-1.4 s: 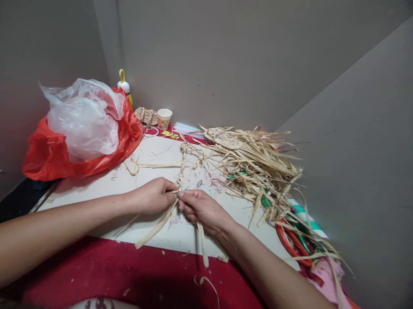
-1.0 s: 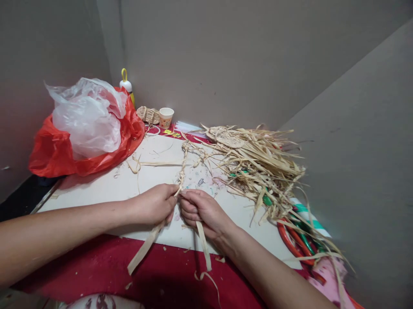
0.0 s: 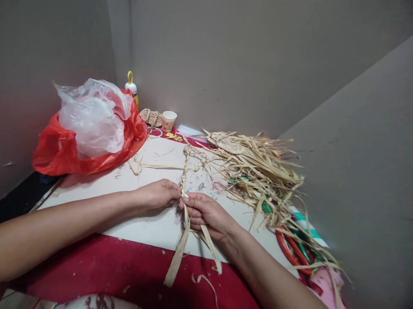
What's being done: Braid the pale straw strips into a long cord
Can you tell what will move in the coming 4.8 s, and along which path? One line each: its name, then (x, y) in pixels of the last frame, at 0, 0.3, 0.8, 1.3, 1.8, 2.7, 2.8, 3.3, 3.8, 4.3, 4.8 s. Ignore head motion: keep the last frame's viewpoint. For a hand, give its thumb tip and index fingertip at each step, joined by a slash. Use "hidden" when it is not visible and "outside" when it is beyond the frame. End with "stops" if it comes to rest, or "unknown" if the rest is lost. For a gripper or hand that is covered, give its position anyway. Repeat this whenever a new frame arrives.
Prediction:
left hand: (186, 198)/(181, 206) (185, 198)/(182, 210) (184, 199)/(174, 206) (188, 203)/(179, 211) (185, 204)/(181, 212) (176, 210)/(172, 216) (172, 220)/(174, 215) (160, 255)/(159, 258) (184, 204)/(181, 214) stops
right hand: (182, 199)/(184, 207) (180, 199)/(180, 211) (185, 200)/(188, 214) (179, 215)/(181, 227) (182, 194)/(179, 204) (180, 201)/(185, 217) (179, 199)/(191, 217) (179, 201)/(176, 209) (181, 203)/(180, 212) (180, 207)/(188, 221) (175, 217)/(183, 236)

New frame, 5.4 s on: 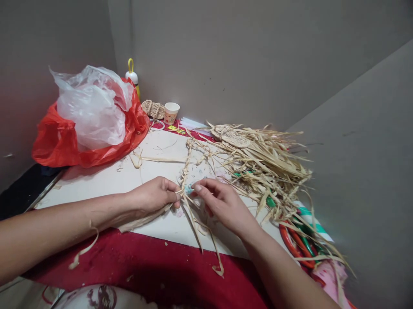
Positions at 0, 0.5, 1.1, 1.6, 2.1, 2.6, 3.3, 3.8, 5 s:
left hand: (184, 200)/(182, 209) (179, 199)/(180, 209) (164, 209)/(170, 208) (176, 240)/(171, 242) (184, 201)/(179, 209) (186, 198)/(176, 205) (189, 200)/(185, 209) (186, 203)/(181, 205) (167, 246)/(168, 248)
right hand: (194, 187)/(194, 197) (180, 193)/(184, 211) (182, 198)/(195, 212) (178, 201)/(181, 209) (180, 202)/(186, 211) (186, 204)/(190, 215) (177, 224)/(179, 233) (179, 196)/(176, 210) (176, 202)/(173, 208)

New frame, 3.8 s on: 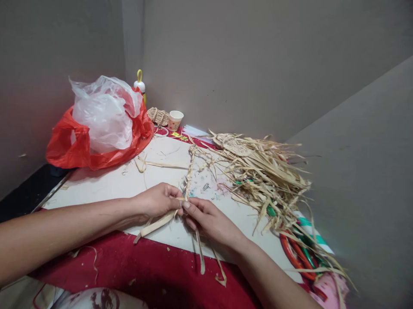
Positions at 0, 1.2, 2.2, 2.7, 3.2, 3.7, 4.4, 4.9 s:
left hand: (191, 208)/(185, 210) (171, 250)/(171, 252) (186, 205)/(178, 211) (186, 204)/(179, 215) (189, 207)/(183, 215) (186, 209)/(183, 217) (170, 229)/(174, 226) (180, 229)/(170, 242)
right hand: (183, 201)/(180, 215) (180, 206)/(177, 213) (188, 207)/(193, 218) (180, 211)/(186, 229) (187, 223)/(201, 240) (183, 204)/(190, 221) (180, 207)/(195, 224) (182, 207)/(181, 219)

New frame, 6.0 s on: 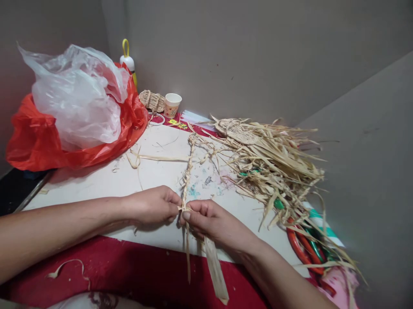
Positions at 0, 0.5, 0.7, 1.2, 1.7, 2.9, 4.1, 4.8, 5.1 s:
braided pale straw cord: (189, 164) (190, 165) (189, 164) (190, 164) (191, 164) (188, 169) (186, 172) (189, 169) (190, 169)
left hand: (183, 215)/(183, 225) (185, 210)/(177, 220) (184, 210)/(177, 220) (184, 212)/(180, 225) (189, 213)/(182, 225) (172, 230)/(167, 234) (170, 248)/(169, 259) (181, 219)/(181, 233) (183, 219)/(176, 231)
right hand: (181, 213)/(183, 226) (182, 216)/(191, 228) (185, 215)/(193, 226) (181, 217)/(186, 240) (179, 267)/(188, 283) (178, 213)/(191, 233) (177, 221)/(179, 229) (180, 224)/(182, 234) (186, 225)/(196, 238)

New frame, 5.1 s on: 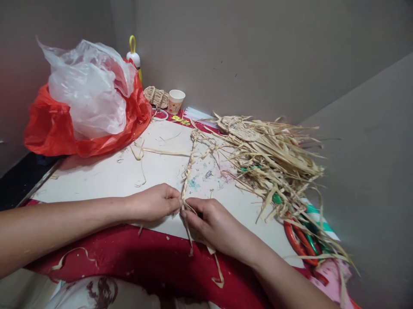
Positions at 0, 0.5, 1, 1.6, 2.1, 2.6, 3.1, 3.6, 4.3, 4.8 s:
left hand: (183, 205)/(177, 215) (184, 204)/(176, 216) (186, 207)/(184, 217) (177, 206)/(168, 217) (161, 222)/(164, 223) (173, 254)/(167, 262) (183, 212)/(176, 225) (181, 210)/(173, 220) (182, 209)/(172, 222) (181, 212)/(178, 224)
right hand: (186, 210)/(195, 222) (180, 219)/(182, 229) (194, 197)/(197, 208) (179, 204)/(189, 220) (176, 204)/(192, 224) (175, 208)/(174, 218) (178, 212)/(184, 222) (180, 212)/(192, 226) (176, 222)/(178, 237) (197, 253)/(202, 271)

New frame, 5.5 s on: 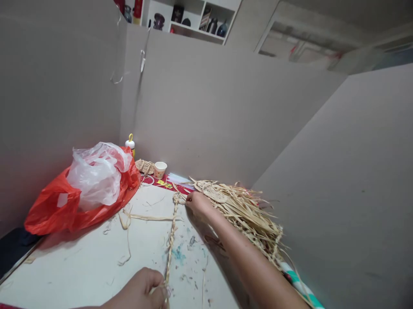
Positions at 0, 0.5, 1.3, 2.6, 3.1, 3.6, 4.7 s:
braided pale straw cord: (175, 210) (180, 182) (224, 116) (327, 132) (272, 143) (192, 223) (182, 197)
left hand: (172, 291)/(164, 304) (169, 231)/(167, 242) (149, 198)/(150, 204) unknown
right hand: (189, 203)/(188, 203) (193, 178)/(192, 180) (260, 92)/(260, 96) unknown

